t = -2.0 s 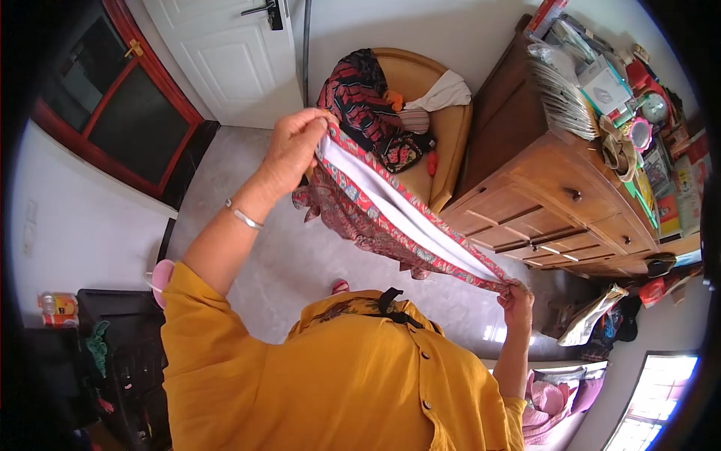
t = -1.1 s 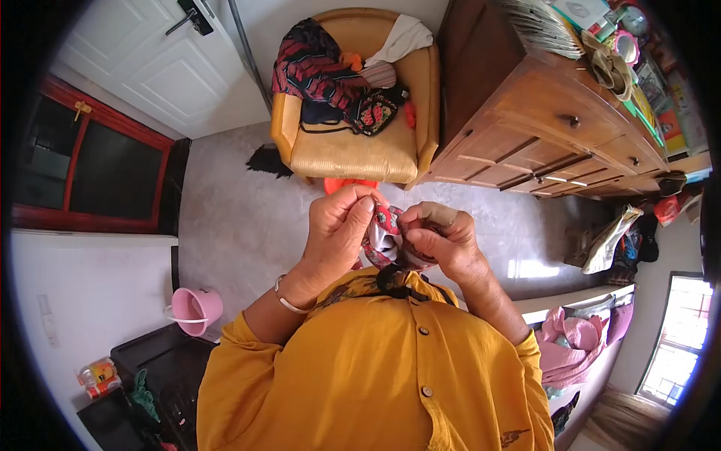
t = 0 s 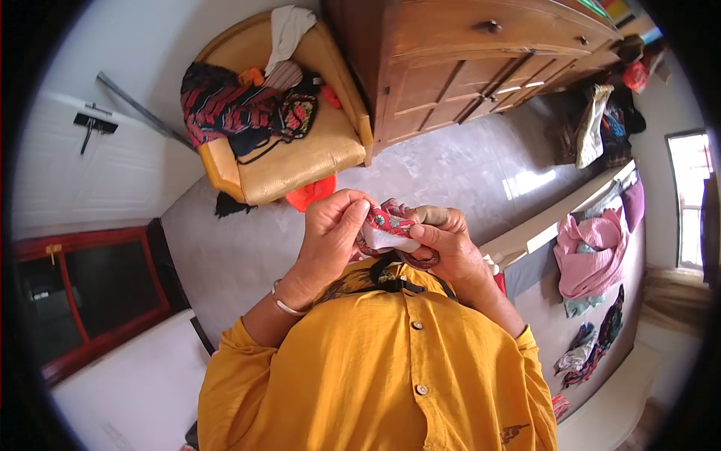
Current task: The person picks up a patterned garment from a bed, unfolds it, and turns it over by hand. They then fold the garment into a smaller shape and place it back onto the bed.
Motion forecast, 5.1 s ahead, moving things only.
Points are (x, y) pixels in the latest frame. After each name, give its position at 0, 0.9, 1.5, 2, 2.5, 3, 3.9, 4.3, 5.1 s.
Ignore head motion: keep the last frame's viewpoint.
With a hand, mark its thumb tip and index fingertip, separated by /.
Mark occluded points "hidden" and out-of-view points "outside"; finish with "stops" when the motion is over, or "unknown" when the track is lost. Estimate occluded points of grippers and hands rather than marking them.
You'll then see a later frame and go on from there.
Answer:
red floral patterned garment: (391, 229) (585, 221) (603, 157) (634, 156) (652, 179) (659, 160) (686, 225) (700, 238) (694, 239)
left hand: (366, 201)/(377, 213) (584, 196)/(581, 205) (606, 151)/(606, 155) (634, 161)/(637, 161) (649, 168)/(650, 166) (639, 151)/(639, 156) (691, 194)/(689, 196) unknown
right hand: (413, 225)/(410, 228) (585, 225)/(575, 225) (594, 153)/(592, 150) (631, 158)/(631, 156) (647, 169)/(649, 168) (681, 168)/(677, 166) (696, 292)/(694, 290) unknown

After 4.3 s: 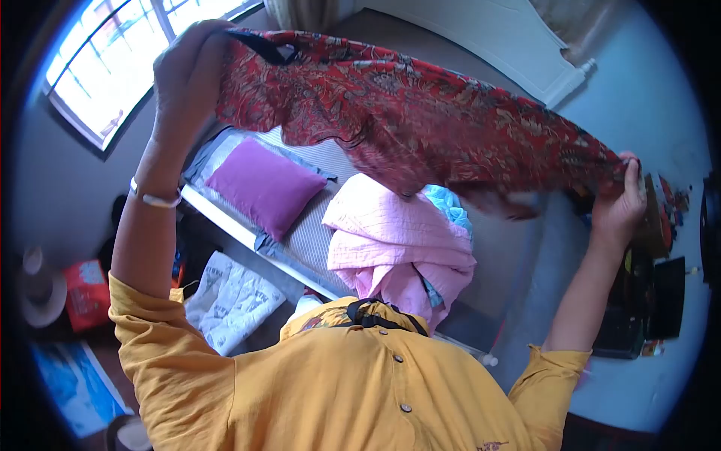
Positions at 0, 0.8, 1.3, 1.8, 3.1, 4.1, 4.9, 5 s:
red floral patterned garment: (411, 118) (386, 124) (446, 71) (426, 120) (385, 228) (381, 237) (368, 234) (369, 234)
left hand: (217, 36)/(229, 25) outside outside outside (311, 229)/(301, 228) (311, 242)/(306, 239) (268, 270)/(268, 266) (269, 271)/(268, 267)
right hand: (636, 162)/(624, 153) (632, 196)/(624, 189) (681, 270)/(678, 249) (656, 241)/(646, 228) (403, 281)/(401, 283) (412, 305)/(413, 304) (427, 312)/(427, 309) (426, 315)/(428, 312)

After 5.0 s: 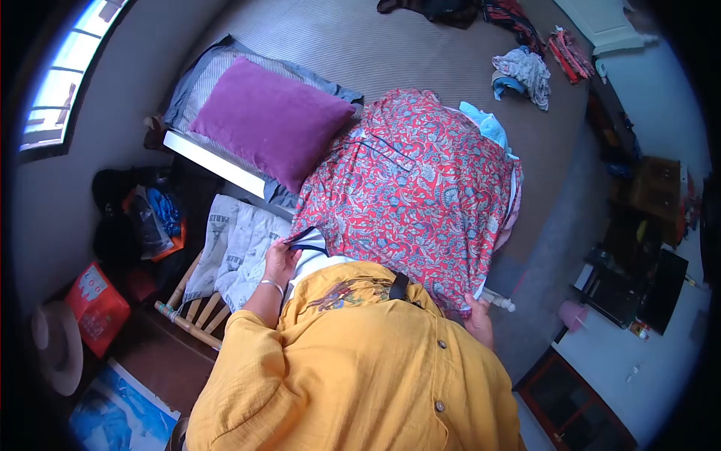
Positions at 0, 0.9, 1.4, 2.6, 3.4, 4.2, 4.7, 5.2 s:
red floral patterned garment: (411, 194) (413, 184) (427, 204) (448, 197) (455, 193) (457, 214) (465, 222) (429, 220)
left hand: (288, 241)/(286, 237) (295, 247)/(299, 236) (297, 263)/(302, 255) (322, 231)/(324, 228) (422, 173)/(426, 160) (488, 161)/(485, 141) (460, 160)/(461, 156) (390, 172)/(390, 173)
right hand: (467, 296)/(468, 289) (494, 216)/(491, 223) (514, 268)/(511, 263) (527, 218)/(539, 214) (491, 257)/(493, 254) (474, 258)/(472, 254) (493, 271)/(492, 266) (469, 280)/(466, 273)

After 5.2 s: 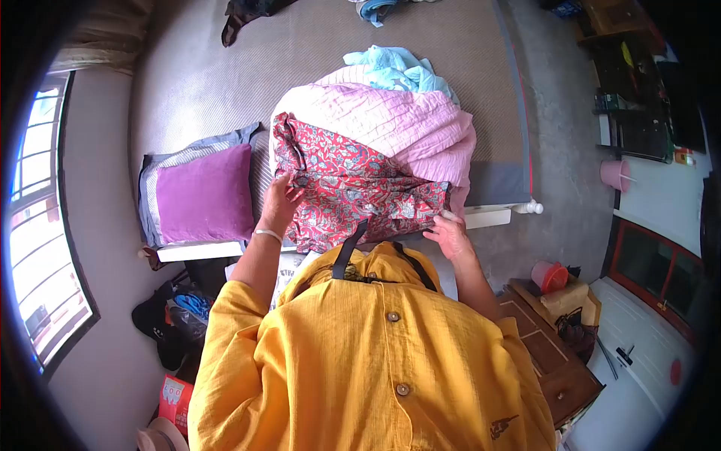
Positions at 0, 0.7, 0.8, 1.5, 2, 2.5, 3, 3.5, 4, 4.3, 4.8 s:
left hand: (285, 176)/(290, 176) (251, 145)/(257, 141) (246, 142)/(253, 137) (269, 179)/(273, 177) (281, 186)/(289, 187) (264, 154)/(264, 147) (259, 147)/(267, 144) (259, 158)/(265, 156) (268, 165)/(270, 161) (278, 166)/(266, 155) (405, 181)/(410, 158)
right hand: (436, 217)/(432, 210) (472, 179)/(467, 173) (475, 170)/(467, 163) (447, 194)/(441, 191) (446, 195)/(441, 191) (472, 168)/(463, 163) (437, 146)/(429, 145) (430, 151)/(429, 144) (423, 164)/(425, 151) (424, 163)/(425, 154) (421, 173)/(416, 179)

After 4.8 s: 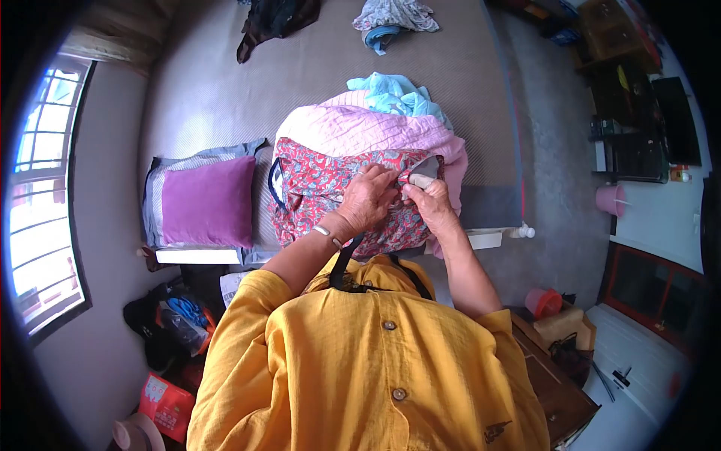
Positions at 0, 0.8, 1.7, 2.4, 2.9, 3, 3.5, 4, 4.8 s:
red floral patterned garment: (338, 192) (367, 189) (396, 206) (403, 215) (317, 186) (291, 179) (278, 310) (213, 271) (341, 262)
left hand: (391, 192)/(396, 171) (413, 200)/(419, 183) (411, 186)/(422, 177) (407, 164)/(414, 158) unknown
right hand: (406, 186)/(402, 191) (422, 198)/(413, 190) (422, 199)/(426, 185) (423, 195)/(420, 184) (392, 223)/(386, 211) (394, 216)/(388, 203) (414, 181)/(415, 164) (375, 153)/(366, 147) (500, 120)/(494, 115)

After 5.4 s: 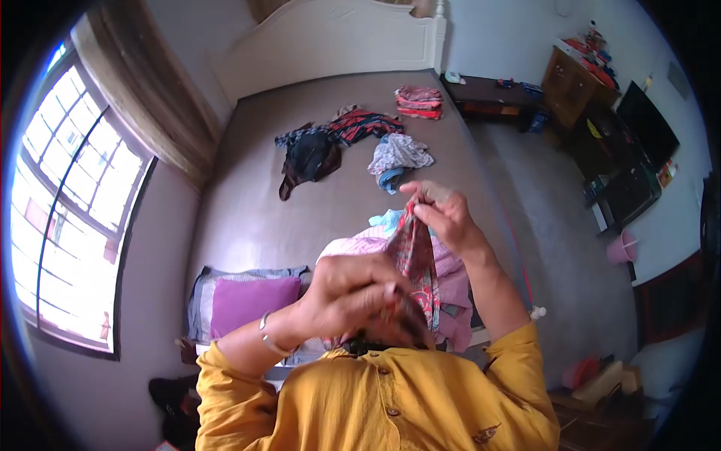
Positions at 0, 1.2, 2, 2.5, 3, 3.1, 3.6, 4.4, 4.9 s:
red floral patterned garment: (411, 271) (372, 287) (314, 332) (266, 271) (305, 232) (310, 235) (329, 250) (313, 267) (330, 274)
left hand: (396, 290)/(401, 293) (370, 264)/(364, 259) (316, 277)/(306, 278) (272, 284)/(281, 272) (301, 294)/(303, 283) (301, 292)/(303, 283) (304, 293)/(299, 271) (312, 302)/(300, 286) (326, 306)/(318, 290)
right hand: (420, 207)/(405, 193) (378, 264)/(364, 242) (316, 276)/(316, 276) (241, 187)/(228, 182) (267, 66)/(258, 51) (287, 55)/(278, 45) (340, 51)/(323, 44) (295, 119)/(287, 84) (304, 119)/(326, 81)

